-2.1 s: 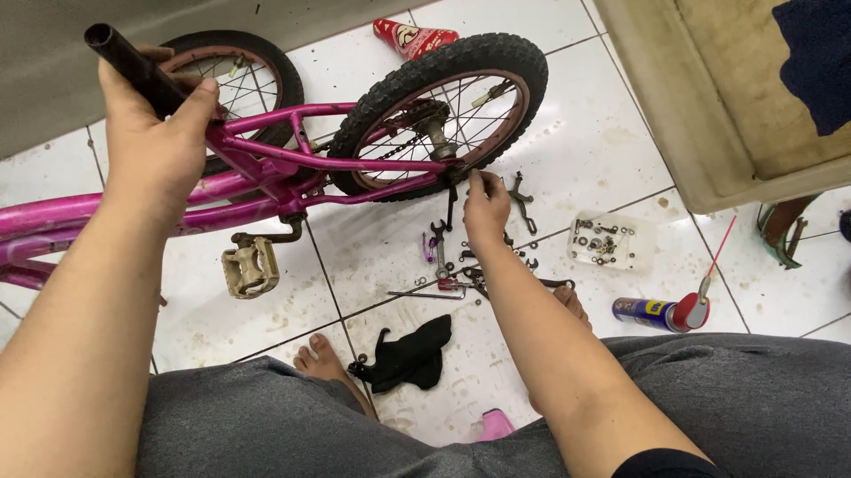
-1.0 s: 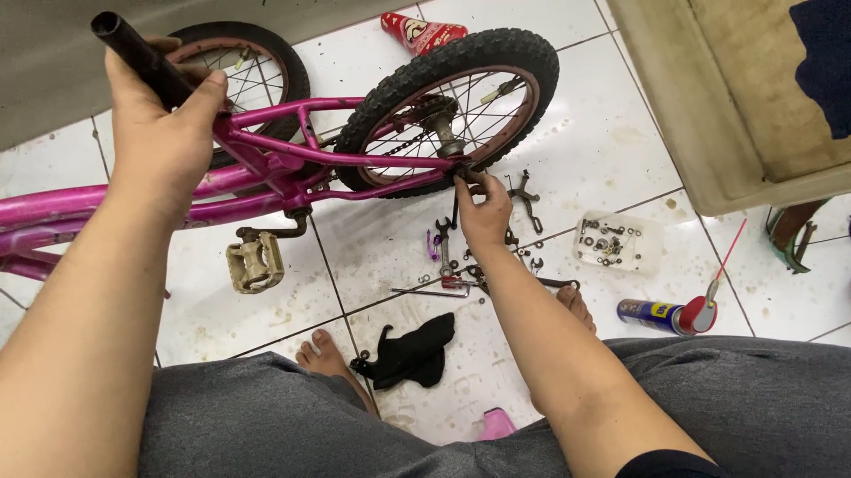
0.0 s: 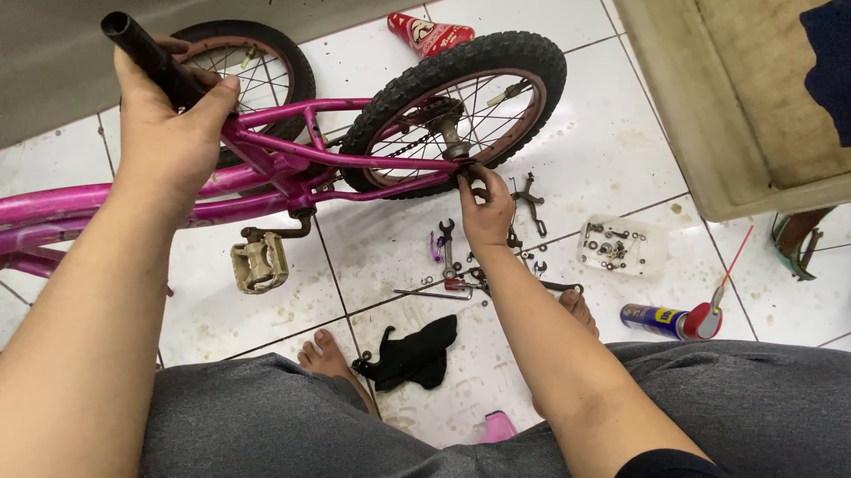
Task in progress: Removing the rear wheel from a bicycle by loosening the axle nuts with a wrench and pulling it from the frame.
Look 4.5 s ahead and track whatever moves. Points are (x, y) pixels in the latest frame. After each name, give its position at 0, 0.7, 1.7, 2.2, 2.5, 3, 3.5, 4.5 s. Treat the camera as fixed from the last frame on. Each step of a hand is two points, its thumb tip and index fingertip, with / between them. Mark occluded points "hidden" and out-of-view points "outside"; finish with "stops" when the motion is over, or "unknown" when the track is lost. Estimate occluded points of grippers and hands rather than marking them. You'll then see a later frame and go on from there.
left hand: (224, 87)/(181, 46) (224, 86)/(177, 43) (225, 85)/(174, 40) (227, 89)/(175, 40) (225, 91)/(174, 41) (224, 89)/(173, 43) (223, 85)/(171, 35) (224, 83)/(162, 30)

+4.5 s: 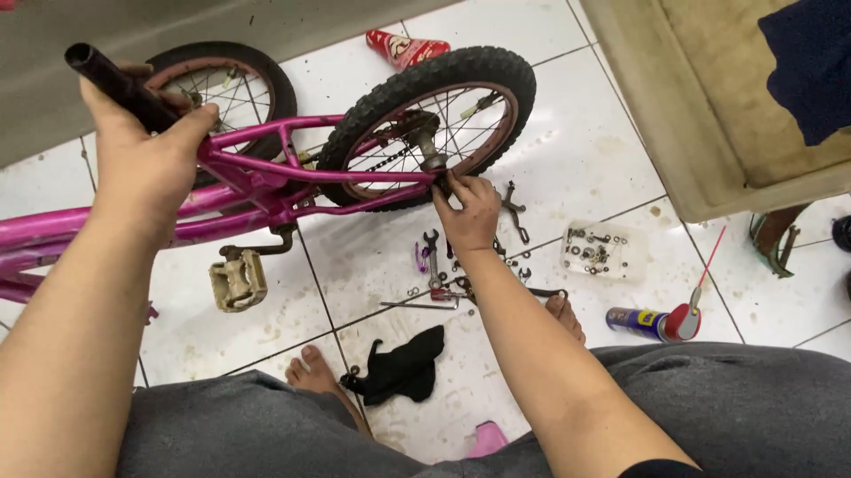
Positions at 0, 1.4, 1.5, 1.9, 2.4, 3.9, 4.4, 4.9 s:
left hand: (203, 112)/(139, 65) (199, 114)/(137, 70) (201, 116)/(139, 72) (200, 115)/(138, 70) (200, 116)/(138, 71) (190, 110)/(152, 88) stops

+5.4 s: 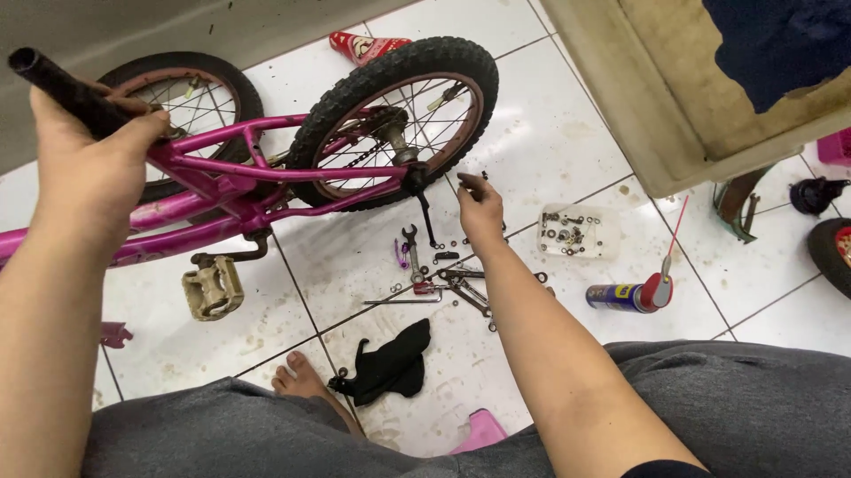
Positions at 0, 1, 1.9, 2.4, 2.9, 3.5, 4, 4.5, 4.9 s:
long dark offset ring wrench: (540, 278) (493, 263) (466, 206) (467, 206) (470, 206) (493, 209) (503, 259) (518, 232) (521, 167)
rusty brake caliper: (479, 200) (479, 200) (479, 200) (479, 200) (470, 208) (463, 216) (461, 224) stops
left hand: (151, 120)/(102, 93) (141, 106)/(123, 103) (162, 122)/(107, 89) (158, 117)/(107, 84) (163, 119)/(110, 87) (158, 118)/(103, 89) (160, 117)/(105, 90) (157, 119)/(101, 93) (163, 123)/(104, 90)
right hand: (462, 192)/(457, 177) (469, 259)/(468, 259) (446, 199)/(444, 198) (443, 198)/(441, 195) (446, 199)/(450, 195) (480, 189)/(474, 203) (471, 255)/(486, 265) (514, 238)/(518, 237) (516, 178)/(510, 183)

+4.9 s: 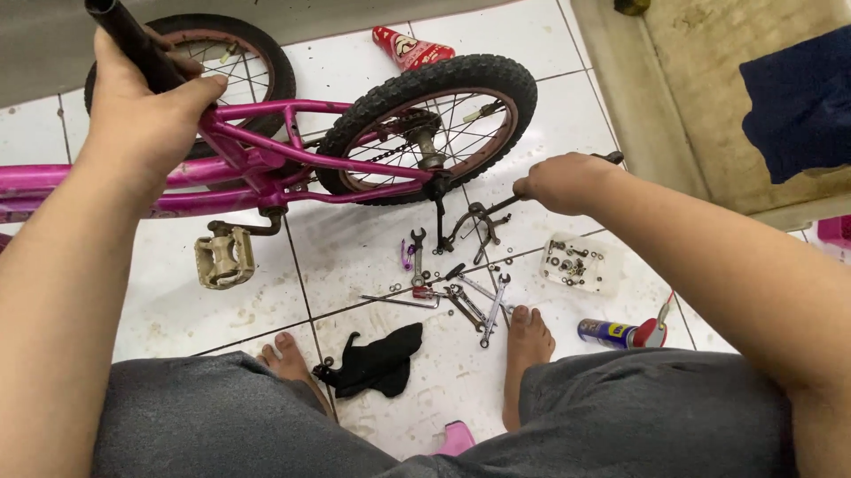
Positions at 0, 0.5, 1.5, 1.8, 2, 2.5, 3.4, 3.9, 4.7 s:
long dark offset ring wrench: (552, 183) (517, 184) (492, 171) (495, 167) (510, 157) (497, 186) (493, 214) (522, 183) (482, 171)
left hand: (211, 81)/(159, 39) (197, 83)/(156, 47) (205, 80)/(159, 48) (204, 84)/(159, 49) (205, 83)/(158, 46) (201, 91)/(149, 52) (207, 89)/(154, 46) (207, 88)/(151, 45) (204, 89)/(146, 44)
right hand: (539, 193)/(531, 197) (502, 192)/(497, 194) (476, 189)/(480, 189) (481, 186)/(480, 184) (493, 178)/(488, 170) (498, 200)/(484, 192) (455, 215)/(465, 212) (476, 200)/(482, 203) (455, 192)/(454, 195)

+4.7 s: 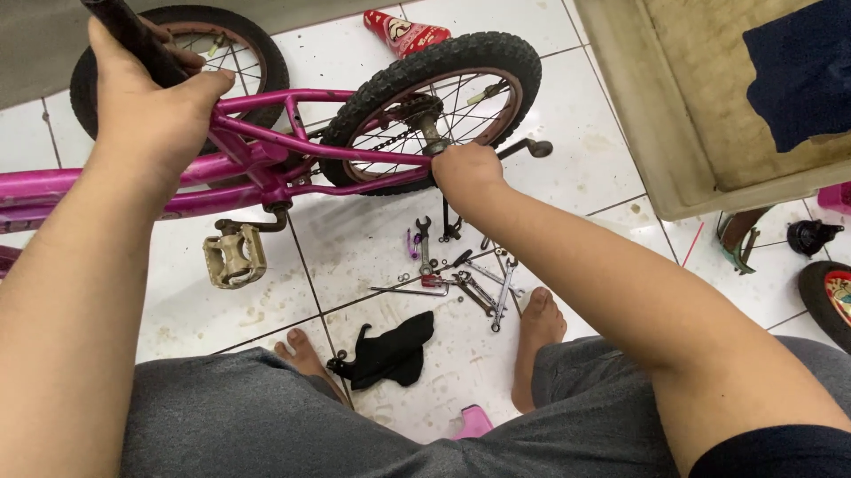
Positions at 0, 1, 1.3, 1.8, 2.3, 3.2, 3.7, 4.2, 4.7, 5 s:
long dark offset ring wrench: (489, 157) (511, 150) (520, 149) (498, 200) (497, 206) (518, 171) (498, 163) (511, 152) (508, 169) (499, 192)
left hand: (213, 77)/(153, 30) (214, 83)/(147, 28) (215, 81)/(144, 18) (216, 88)/(151, 30) (219, 86)/(148, 29) (223, 81)/(164, 36) (223, 83)/(157, 30) (222, 88)/(151, 24) stops
right hand: (463, 179)/(462, 182) (484, 174)/(483, 179) (478, 174)/(478, 167) (478, 195)/(475, 185) (475, 201)/(472, 200) (495, 192)/(491, 192) (475, 183)/(476, 190) (481, 174)/(488, 180) (473, 178)/(480, 174) (467, 188)/(472, 183)

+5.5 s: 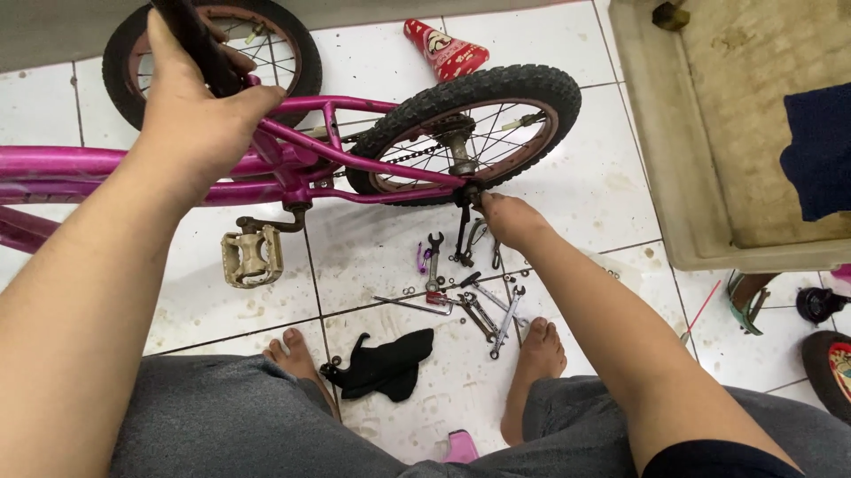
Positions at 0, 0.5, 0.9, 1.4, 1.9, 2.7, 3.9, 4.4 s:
long dark offset ring wrench: (512, 220) (540, 211) (549, 203) (532, 187) (523, 191) (548, 170) (524, 194) (514, 199)
left hand: (269, 90)/(205, 22) (262, 81)/(207, 18) (266, 83)/(203, 12) (265, 85)/(205, 12) (257, 86)/(194, 4) (217, 70)/(198, 21) (224, 72)/(196, 25) (231, 70)/(202, 37)
right hand: (485, 211)/(490, 209) (503, 219)/(512, 212) (516, 213)/(516, 211) (516, 202)/(525, 204) (508, 206)/(515, 202) (513, 185)/(536, 182) (501, 198)/(516, 196) (498, 204)/(505, 204)

